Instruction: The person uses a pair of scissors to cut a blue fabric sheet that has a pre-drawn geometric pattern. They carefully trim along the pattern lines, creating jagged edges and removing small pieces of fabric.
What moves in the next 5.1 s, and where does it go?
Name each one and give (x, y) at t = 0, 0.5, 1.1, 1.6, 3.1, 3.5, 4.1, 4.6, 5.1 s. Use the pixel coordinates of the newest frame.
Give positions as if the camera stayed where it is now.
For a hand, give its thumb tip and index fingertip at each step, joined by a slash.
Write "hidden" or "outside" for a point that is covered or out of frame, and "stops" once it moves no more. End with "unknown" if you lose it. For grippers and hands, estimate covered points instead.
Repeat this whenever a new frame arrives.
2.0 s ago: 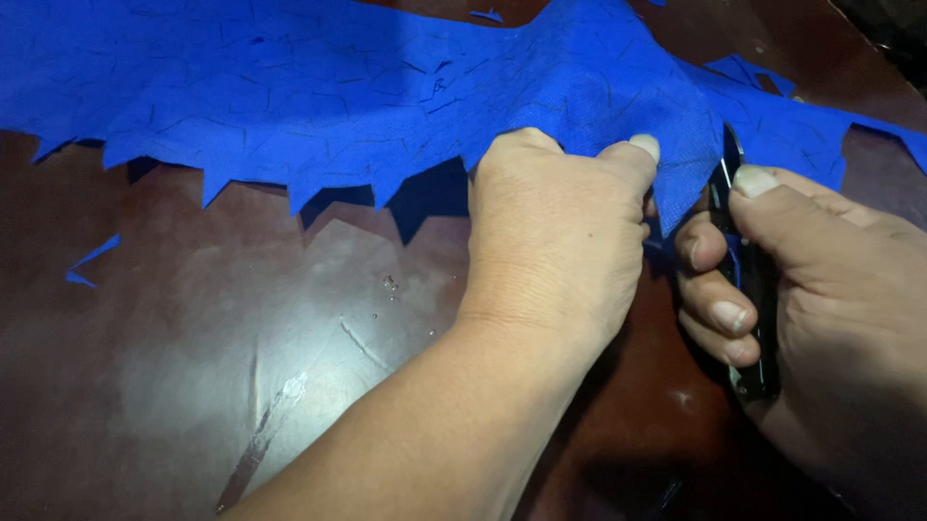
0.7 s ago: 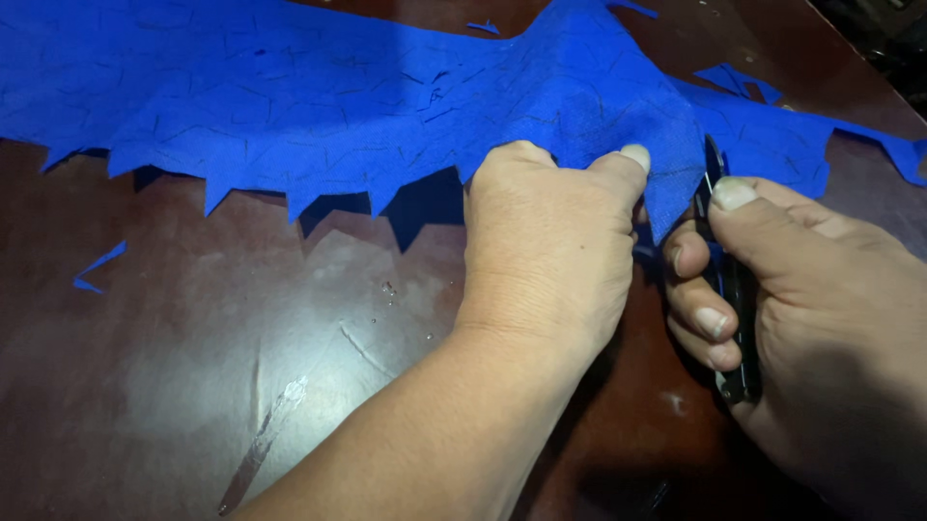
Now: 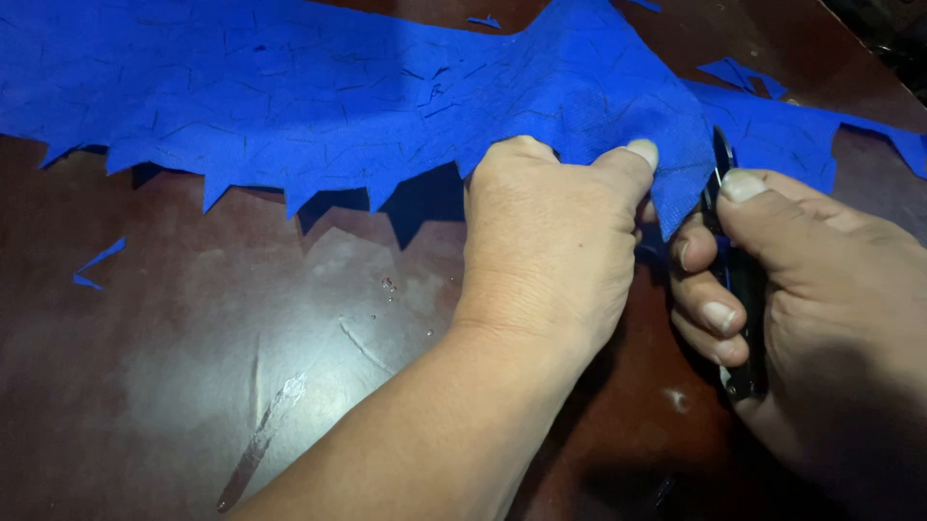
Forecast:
blue patterned fabric sheet: (435, 98) (431, 100) (432, 101) (425, 102) (431, 110) (417, 105) (394, 96) (394, 86) (377, 88)
black thread snip scissors: (737, 263) (738, 259) (738, 262) (725, 261) (715, 255) (778, 280) (731, 193) (756, 221) (786, 167)
left hand: (646, 151)/(621, 208) (650, 132)/(612, 185) (650, 140)/(623, 187) (639, 145)/(614, 184) (645, 163)/(601, 194) (631, 142)/(601, 183) (578, 108)/(555, 97) (580, 129)/(539, 142) (581, 137)/(582, 140)
right hand: (721, 184)/(719, 234) (723, 180)/(711, 233) (734, 174)/(698, 239) (711, 173)/(684, 246) (703, 179)/(702, 221) (771, 198)/(690, 223) (698, 126)/(656, 161) (710, 144)/(641, 193) (736, 87)/(660, 129)

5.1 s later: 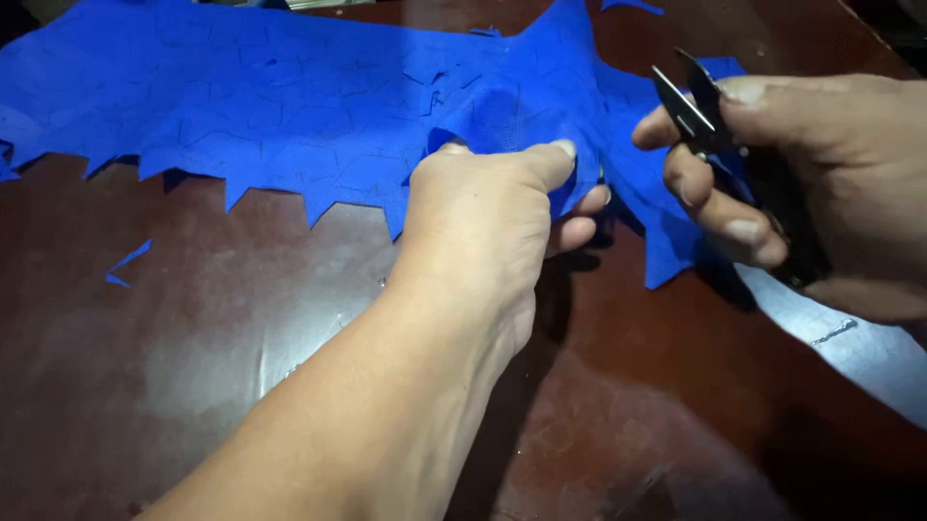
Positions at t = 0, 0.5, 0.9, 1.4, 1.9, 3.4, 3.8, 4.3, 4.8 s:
blue patterned fabric sheet: (398, 109) (401, 72) (376, 20) (371, 7) (354, 10) outside outside (346, 11) (342, 13)
black thread snip scissors: (746, 174) (760, 215) (789, 164) (776, 130) (678, 134) (602, 96) (602, 108) (602, 121) (597, 124)
left hand: (573, 149)/(573, 152) (589, 124)/(562, 135) (571, 52)/(545, 60) (555, 25)/(522, 22) (502, 39)/(468, 51) (452, 37)/(413, 42) (443, 40)/(403, 42) (440, 29)/(395, 39) (441, 39)/(395, 45)
right hand: (704, 106)/(642, 139) (719, 142)/(644, 175) (719, 79)/(648, 155) (713, 50)/(638, 115) (606, 60)/(568, 130) (542, 20)/(509, 83) (543, 33)/(508, 98) (537, 57)/(509, 123) (531, 59)/(505, 126)

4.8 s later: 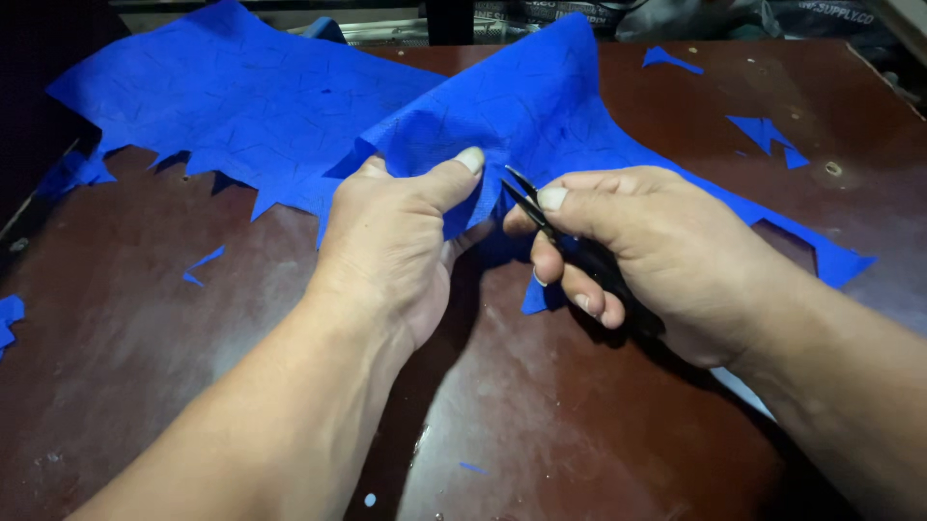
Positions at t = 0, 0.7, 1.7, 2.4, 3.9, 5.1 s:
black thread snip scissors: (582, 253) (589, 262) (583, 252) (583, 254) (573, 240) (608, 242)
left hand: (478, 153)/(441, 145) (484, 163)/(445, 143) (503, 167)/(453, 164) (506, 171)/(457, 168) (517, 180)/(497, 176) (492, 153)/(476, 156)
right hand: (543, 192)/(511, 230) (548, 203)/(519, 253) (540, 195)/(532, 225) (535, 203)/(550, 242) (529, 174)/(540, 226) (568, 177)/(572, 237)

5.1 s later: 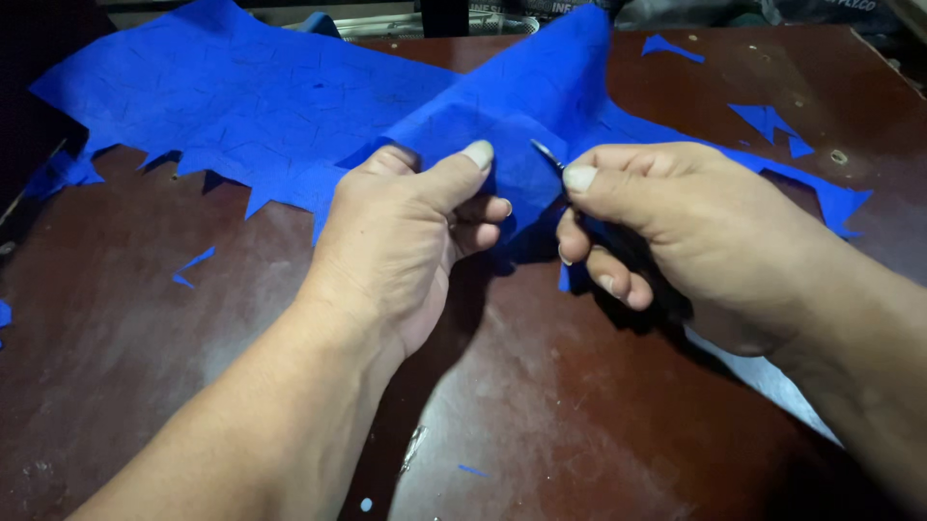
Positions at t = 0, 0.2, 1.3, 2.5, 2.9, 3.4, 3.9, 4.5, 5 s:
blue patterned fabric sheet: (406, 109) (404, 103) (411, 105) (504, 217) (469, 241) (439, 273) (429, 275) (425, 282) (416, 281)
black thread snip scissors: (608, 236) (625, 228) (648, 216) (622, 144) (547, 201) (499, 256) (490, 254) (476, 246) (475, 245)
left hand: (487, 146)/(471, 149) (480, 139)/(448, 148) (501, 152)/(477, 135) (439, 194)/(444, 151) (414, 187)/(385, 183) (364, 168)/(353, 181) (350, 165)/(329, 200) (375, 213)/(349, 205) (370, 215)/(352, 210)
right hand: (566, 169)/(571, 232) (595, 158)/(563, 193) (614, 156)/(576, 192) (563, 64)/(525, 115) (528, 119)/(502, 147) (447, 196)/(432, 241) (441, 199)/(425, 251) (424, 203)/(418, 248) (419, 206)/(420, 250)

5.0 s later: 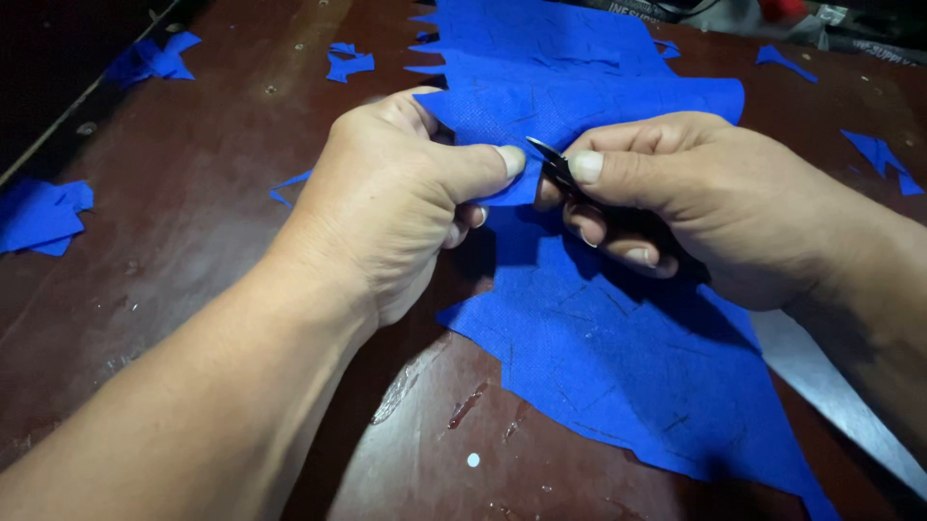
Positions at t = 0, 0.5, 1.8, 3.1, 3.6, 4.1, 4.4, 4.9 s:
blue patterned fabric sheet: (558, 239) (558, 238) (557, 242) (560, 251) (561, 253) (604, 235) (619, 242) (604, 270)
black thread snip scissors: (614, 214) (612, 216) (602, 208) (596, 214) (598, 220) (670, 202) (677, 221) (647, 225)
left hand: (520, 161)/(511, 150) (516, 176)/(499, 151) (515, 185)/(473, 160) (525, 196)/(486, 168) (525, 201)/(492, 169) (549, 174)/(538, 135) (553, 188)/(554, 131) (543, 212)/(541, 151)
right hand: (568, 162)/(544, 210) (565, 165)/(549, 212) (547, 166)/(562, 217) (537, 175)/(541, 223) (540, 180)/(542, 222) (645, 148)/(607, 177) (641, 167)/(601, 206) (586, 192)/(600, 241)

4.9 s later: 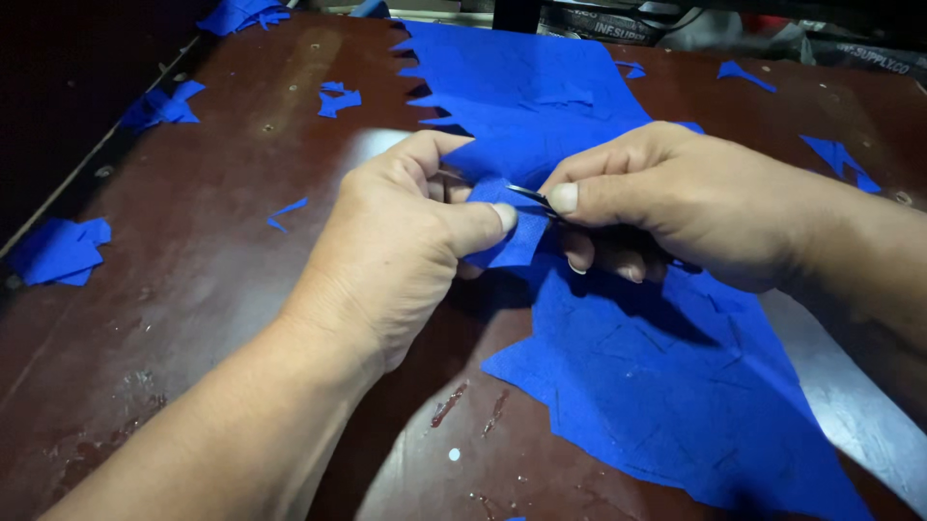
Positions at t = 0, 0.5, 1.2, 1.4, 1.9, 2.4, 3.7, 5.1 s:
blue patterned fabric sheet: (572, 275) (570, 272) (565, 260) (563, 257) (557, 256) (557, 261) (608, 266) (501, 139)
black thread snip scissors: (605, 232) (595, 224) (591, 205) (588, 203) (573, 202) (555, 217) (707, 189) (829, 155)
left hand: (509, 225)/(504, 171) (512, 208)/(503, 187) (499, 181)/(486, 201) (497, 184)/(485, 212) (501, 200)/(468, 220) (508, 224)/(462, 231) (555, 143)/(539, 138) (682, 204)/(609, 198)
right hand: (550, 205)/(566, 249) (549, 189)/(552, 232) (535, 173)/(552, 233) (536, 178)/(545, 233) (526, 185)/(533, 230) (516, 205)/(518, 243) (649, 138)/(626, 136) (758, 147)/(785, 126)

